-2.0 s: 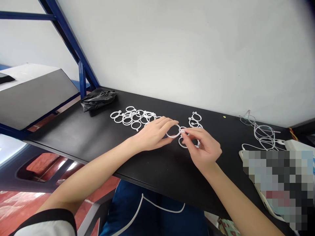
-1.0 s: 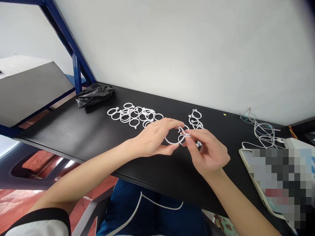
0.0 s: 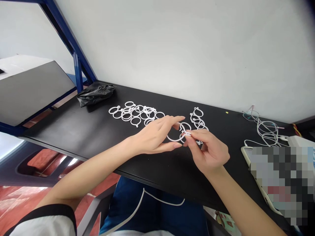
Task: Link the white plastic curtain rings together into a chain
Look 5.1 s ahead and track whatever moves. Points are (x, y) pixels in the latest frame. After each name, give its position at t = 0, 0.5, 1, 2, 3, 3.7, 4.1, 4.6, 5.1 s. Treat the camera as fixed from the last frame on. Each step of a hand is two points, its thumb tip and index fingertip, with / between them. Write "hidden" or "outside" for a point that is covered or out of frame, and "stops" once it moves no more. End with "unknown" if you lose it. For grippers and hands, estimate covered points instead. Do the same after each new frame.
left hand: (183, 147)/(188, 121) (182, 142)/(184, 124) (181, 141)/(181, 126) (181, 139)/(179, 127) stops

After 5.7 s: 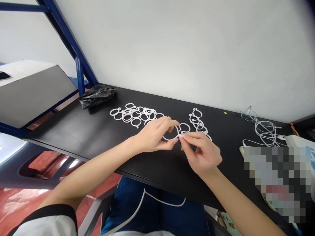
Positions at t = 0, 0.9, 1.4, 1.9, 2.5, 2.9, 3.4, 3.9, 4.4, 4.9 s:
white plastic curtain ring: (170, 132) (172, 131) (163, 119) (158, 119) (157, 120) (157, 120) (157, 120) hidden hidden hidden
white plastic curtain ring: (185, 128) (185, 128) (185, 128) (184, 127) (182, 126) (183, 124) (181, 122) (182, 125) (179, 126) (174, 124)
left hand: (179, 140)/(179, 128) (178, 139)/(180, 129) (169, 118)/(167, 114) (161, 121)/(160, 113) (159, 123)/(159, 114) (159, 124)/(158, 116) (160, 124)/(159, 117) (173, 131)/(173, 125) (174, 131)/(172, 129) (175, 132)/(174, 132)
right hand: (181, 139)/(181, 139) (182, 139)/(182, 135) (193, 122)/(189, 122) (181, 132)/(180, 130) (182, 133)/(179, 135) (182, 131)/(179, 135) (181, 131)/(178, 134) (178, 132)/(177, 135) (178, 132)/(176, 134) (180, 131)/(178, 129)

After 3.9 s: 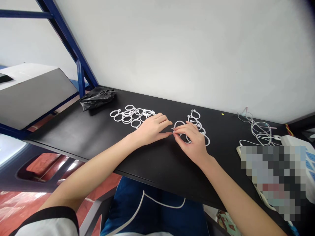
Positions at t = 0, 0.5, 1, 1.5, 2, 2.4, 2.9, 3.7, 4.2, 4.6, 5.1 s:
white plastic curtain ring: (180, 126) (177, 127) (172, 125) (174, 125) (174, 125) (174, 126) (172, 129) (172, 132) stops
left hand: (172, 132)/(171, 126) (173, 131)/(171, 130) (173, 132)/(173, 133) (173, 132)/(172, 133) (172, 131)/(172, 132) (173, 132)/(172, 134) (177, 141)/(178, 121) (183, 148)/(180, 128) (184, 154)/(180, 130) (183, 152)/(179, 130) (180, 145)/(178, 129)
right hand: (177, 133)/(175, 135) (176, 133)/(174, 135) (178, 132)/(176, 129) (179, 132)/(175, 130) (178, 132)/(175, 133) (177, 133)/(176, 133) (180, 133)/(180, 132) (184, 143)/(175, 144) (183, 145)/(176, 145) (183, 144)/(177, 148) (181, 143)/(178, 150)

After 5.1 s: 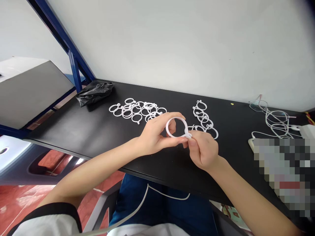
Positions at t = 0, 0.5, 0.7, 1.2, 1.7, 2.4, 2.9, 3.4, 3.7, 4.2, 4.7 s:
white plastic curtain ring: (177, 128) (177, 128) (176, 128) (176, 129) (178, 130) (180, 134) (179, 133) (180, 132) (167, 117) (161, 121) (162, 121)
left hand: (188, 142)/(185, 122) (190, 143)/(185, 123) (190, 143)/(185, 124) (190, 143)/(184, 124) (192, 145)/(186, 125) (193, 150)/(187, 130) (192, 146)/(186, 129) (189, 141)/(186, 127) (171, 119)/(166, 113) (163, 123)/(164, 116) (163, 123)/(165, 117)
right hand: (189, 139)/(185, 147) (189, 139)/(185, 147) (188, 140)/(184, 147) (188, 141)/(184, 148) (190, 140)/(182, 145) (195, 143)/(185, 144) (192, 142)/(185, 143) (190, 139)/(184, 141) (193, 120)/(189, 122) (191, 129)/(185, 129) (196, 119)/(192, 121)

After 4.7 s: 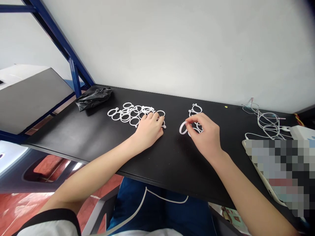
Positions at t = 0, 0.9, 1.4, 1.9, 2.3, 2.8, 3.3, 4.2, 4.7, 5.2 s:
white plastic curtain ring: (184, 128) (183, 131) (178, 132) (174, 130) (172, 129) (168, 135) (170, 137) (168, 138) stops
left hand: (160, 126)/(162, 120) (182, 142)/(182, 127) (184, 141)/(182, 123) (180, 143)/(179, 121) (181, 144)/(177, 121) (180, 153)/(170, 128) (182, 153)/(177, 132) (182, 145)/(172, 139) (179, 144)/(170, 140) (179, 144)/(169, 141)
right hand: (190, 122)/(187, 124) (188, 123)/(183, 126) (184, 127)/(181, 126) (180, 136)/(183, 136) (181, 136)/(178, 132) (180, 139)/(174, 138) (182, 141)/(177, 139) (181, 141)/(180, 145) stops

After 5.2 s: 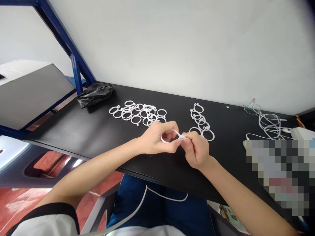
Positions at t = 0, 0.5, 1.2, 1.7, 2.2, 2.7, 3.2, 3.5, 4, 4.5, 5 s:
left hand: (181, 142)/(171, 139) (180, 143)/(171, 140) (180, 143)/(170, 140) (179, 142)/(170, 141) (181, 144)/(171, 143) (181, 145)/(171, 144) (179, 145)/(170, 144) (179, 146)/(170, 145) (180, 145)/(171, 144) (181, 145)/(177, 139) (177, 144)/(181, 132)
right hand: (184, 140)/(179, 142) (183, 141)/(178, 143) (184, 141)/(179, 144) (184, 141)/(178, 145) (185, 144)/(179, 146) (183, 144)/(180, 149) (183, 144)/(180, 150) (181, 144)/(179, 152) (181, 143)/(179, 151) (185, 140)/(182, 143) (181, 139)/(179, 136)

